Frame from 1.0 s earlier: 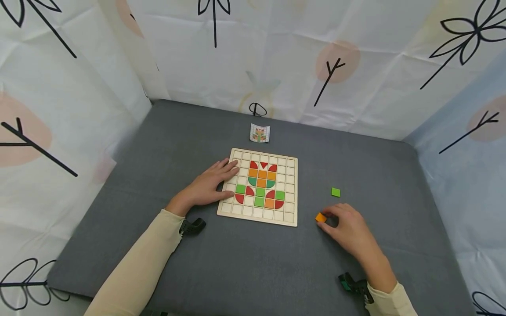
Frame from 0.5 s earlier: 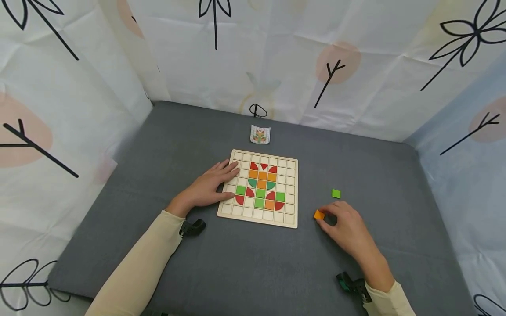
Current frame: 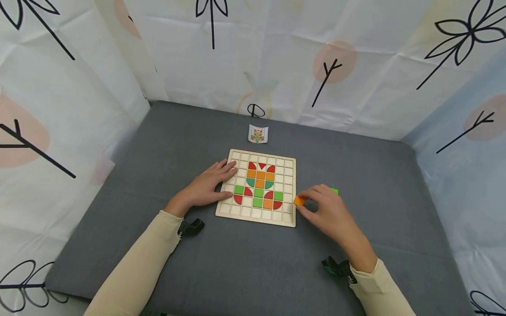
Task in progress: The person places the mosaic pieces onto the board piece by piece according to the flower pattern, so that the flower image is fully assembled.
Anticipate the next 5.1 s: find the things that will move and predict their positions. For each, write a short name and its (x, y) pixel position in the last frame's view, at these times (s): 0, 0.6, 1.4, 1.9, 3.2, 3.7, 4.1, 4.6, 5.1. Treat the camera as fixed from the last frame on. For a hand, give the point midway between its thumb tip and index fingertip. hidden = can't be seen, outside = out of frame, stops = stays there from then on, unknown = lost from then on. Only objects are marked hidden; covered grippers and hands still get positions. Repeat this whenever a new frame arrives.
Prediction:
orange square mosaic tile: (299, 201) (273, 194) (251, 199) stops
right hand: (298, 205) (271, 198) (248, 203) (245, 202) (307, 181) (336, 180) (340, 186) (336, 192) (335, 193)

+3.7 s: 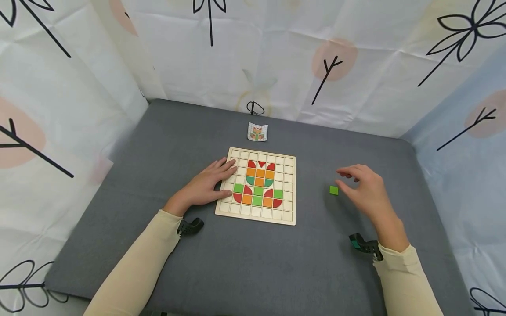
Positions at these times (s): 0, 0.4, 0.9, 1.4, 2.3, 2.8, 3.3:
green square mosaic tile: (334, 190) (334, 190) (333, 190) (333, 191) (291, 195) (267, 204) (258, 210)
right hand: (336, 179) (340, 185) (336, 191) (335, 192) (291, 198) (265, 208) (256, 213)

